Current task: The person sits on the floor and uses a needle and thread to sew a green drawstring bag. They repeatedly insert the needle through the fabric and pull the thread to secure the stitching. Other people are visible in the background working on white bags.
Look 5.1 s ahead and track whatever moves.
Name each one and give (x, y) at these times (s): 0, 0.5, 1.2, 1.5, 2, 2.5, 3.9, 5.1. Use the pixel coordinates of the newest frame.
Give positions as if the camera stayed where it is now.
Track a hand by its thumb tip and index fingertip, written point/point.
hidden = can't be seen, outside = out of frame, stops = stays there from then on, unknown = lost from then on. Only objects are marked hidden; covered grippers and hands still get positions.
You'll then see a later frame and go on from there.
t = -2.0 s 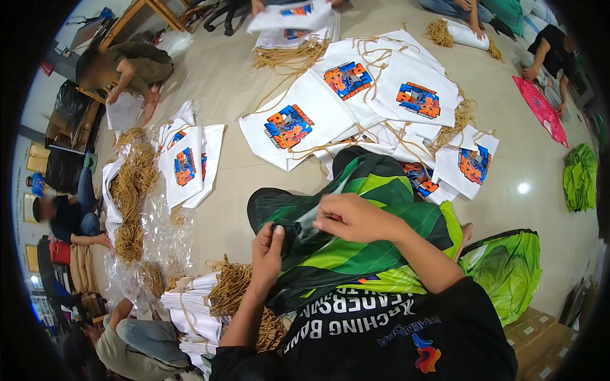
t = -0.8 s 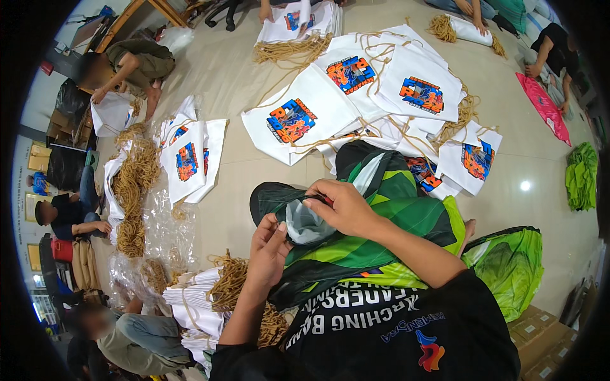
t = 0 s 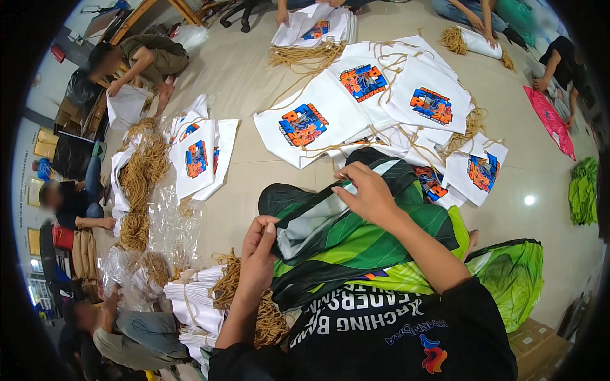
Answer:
red-handled thread snips: (329, 215) (323, 227) (326, 215) (325, 215) (323, 227) stops
left hand: (272, 225)/(278, 222) (304, 233)/(294, 216) (304, 234)/(294, 215) (304, 231)/(294, 214) (303, 234)/(285, 215) (305, 231)/(286, 213) (298, 226)/(284, 210) (306, 229)/(284, 212)
right hand: (337, 190)/(341, 180) (315, 235)/(317, 227) (313, 225)/(315, 231) (311, 223)/(313, 228) (317, 233)/(319, 224) (319, 231)/(322, 222) (315, 228)/(319, 218) (317, 231)/(323, 222)

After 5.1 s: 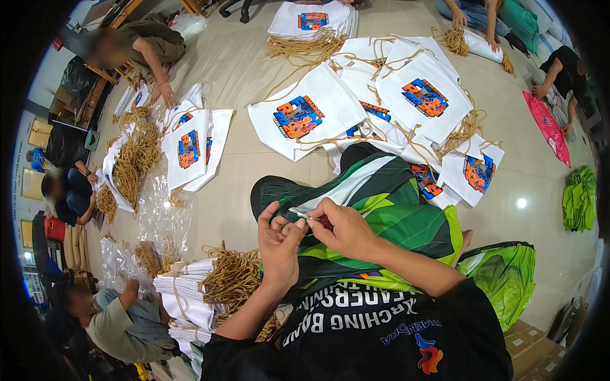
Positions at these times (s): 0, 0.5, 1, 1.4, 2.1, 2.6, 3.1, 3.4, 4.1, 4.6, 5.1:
left hand: (300, 223)/(279, 204) (303, 225)/(279, 204) (297, 221)/(279, 205) (299, 224)/(279, 207) (299, 223)/(284, 210) (299, 223)/(286, 212) (299, 223)/(287, 212) (299, 223)/(287, 212) (302, 225)/(286, 212) (294, 227)/(285, 210) (301, 230)/(298, 215)

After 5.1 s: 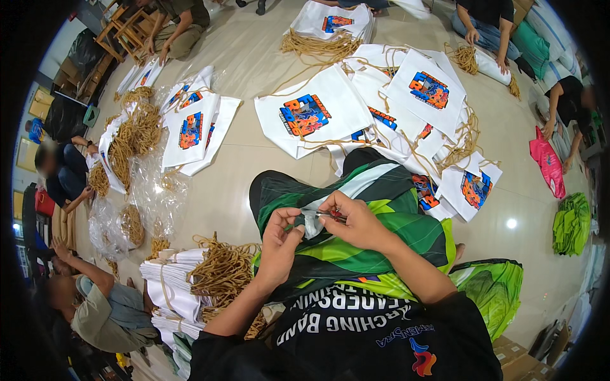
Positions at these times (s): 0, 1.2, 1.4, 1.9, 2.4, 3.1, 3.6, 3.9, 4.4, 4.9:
dark green patterned jersey: (355, 229) (355, 229) (355, 230) (355, 230) (356, 229) (358, 228) (365, 236) stops
red-handled thread snips: (331, 214) (323, 221) (324, 223) (323, 223) (321, 222) (332, 208) (333, 203) (338, 202) (325, 211) (326, 207)
left hand: (302, 228)/(300, 213) (298, 221)/(293, 213) (301, 222)/(296, 214) (300, 222)/(295, 215) (301, 223)/(294, 216) (301, 221)/(297, 213) (294, 220)/(294, 218) (296, 218)/(294, 213) (299, 219)/(299, 211) (291, 221)/(293, 222)
right hand: (323, 221)/(325, 212) (318, 229)/(321, 216) (315, 232)/(320, 219) (315, 230)/(321, 218) (318, 229)/(324, 217) (322, 213)/(325, 204) (316, 210)/(321, 191) (322, 205)/(325, 190) (311, 218)/(312, 210) (310, 217)/(312, 211)

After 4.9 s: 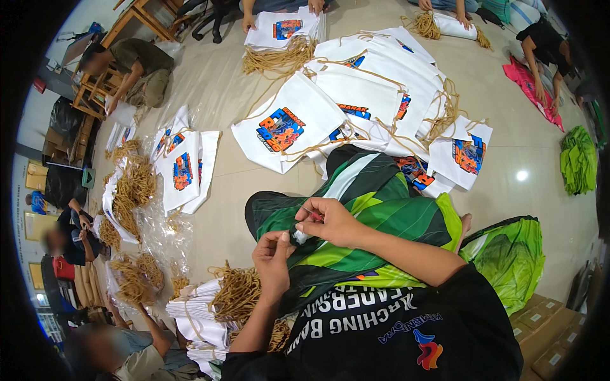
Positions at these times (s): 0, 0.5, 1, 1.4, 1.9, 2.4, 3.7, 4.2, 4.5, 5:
dark green patterned jersey: (355, 233) (355, 236) (356, 232) (355, 234) (363, 227) (356, 229) (337, 236) (345, 229) (350, 235) (356, 235)
red-handled thread snips: (313, 215) (315, 209) (315, 208) (316, 212) (315, 218) hidden hidden hidden (396, 160) (423, 188)
left hand: (284, 236)/(286, 236) (257, 294)/(257, 299) (296, 232)/(293, 228) (259, 233)/(264, 237) (251, 255)/(249, 249) (266, 246)/(269, 242) (297, 246)/(287, 215) (278, 216)/(271, 207) (260, 208)/(254, 205) (271, 207)/(263, 196)
right hand: (298, 228)/(301, 222) (299, 221)/(302, 216) (298, 223)/(301, 215) (299, 224)/(301, 217) (296, 231)/(297, 221) (368, 154)/(378, 151) (465, 234)/(455, 221) (386, 169)/(401, 168) (385, 168)/(394, 160) (434, 237)/(435, 221)

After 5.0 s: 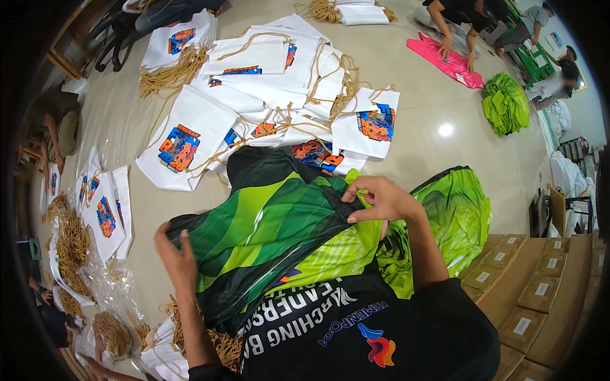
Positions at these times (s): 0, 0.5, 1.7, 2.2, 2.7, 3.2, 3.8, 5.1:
dark green patterned jersey: (269, 238) (267, 226) (265, 229) stops
red-handled thread snips: (329, 170) (369, 197) (344, 196) (348, 184) (348, 195) (346, 193) hidden (331, 212)
left hand: (183, 232)/(172, 224) (322, 238)/(319, 229) (302, 187)/(306, 189) (315, 197)/(315, 184) (310, 187)/(309, 185) (317, 208)/(316, 192) (310, 199)/(307, 198) (305, 201)/(305, 204)
right hand: (352, 217)/(349, 200) (353, 202)/(350, 199) (324, 196)/(325, 184) (334, 189)/(326, 182) (327, 201)/(325, 192) (328, 193)/(328, 193) (349, 186)/(344, 184) (333, 197)/(317, 210)

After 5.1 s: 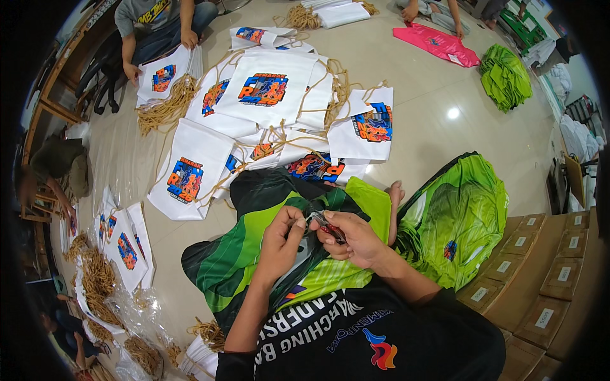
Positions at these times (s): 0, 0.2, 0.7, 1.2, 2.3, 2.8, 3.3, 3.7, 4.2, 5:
red-handled thread snips: (329, 228) (328, 226) (329, 226) (335, 225) (342, 188) (337, 196) (318, 220) (318, 221) (315, 226) (340, 203)
left hand: (303, 220)/(302, 223) (305, 223)/(305, 224) (306, 224)/(305, 225) (301, 222)/(301, 225) (292, 205)/(290, 205) (283, 204)/(285, 206) (288, 205)/(286, 206) (291, 208)/(288, 209) (271, 205)/(275, 206) (265, 202)/(273, 206)
right hand: (329, 213)/(315, 228) (326, 212)/(314, 227) (326, 211)/(318, 228) (329, 212)/(323, 228) (328, 187)/(332, 191) (324, 193)/(327, 192) (310, 224)/(316, 214) (312, 222)/(316, 216) (307, 230)/(313, 220) (316, 207)/(327, 190)

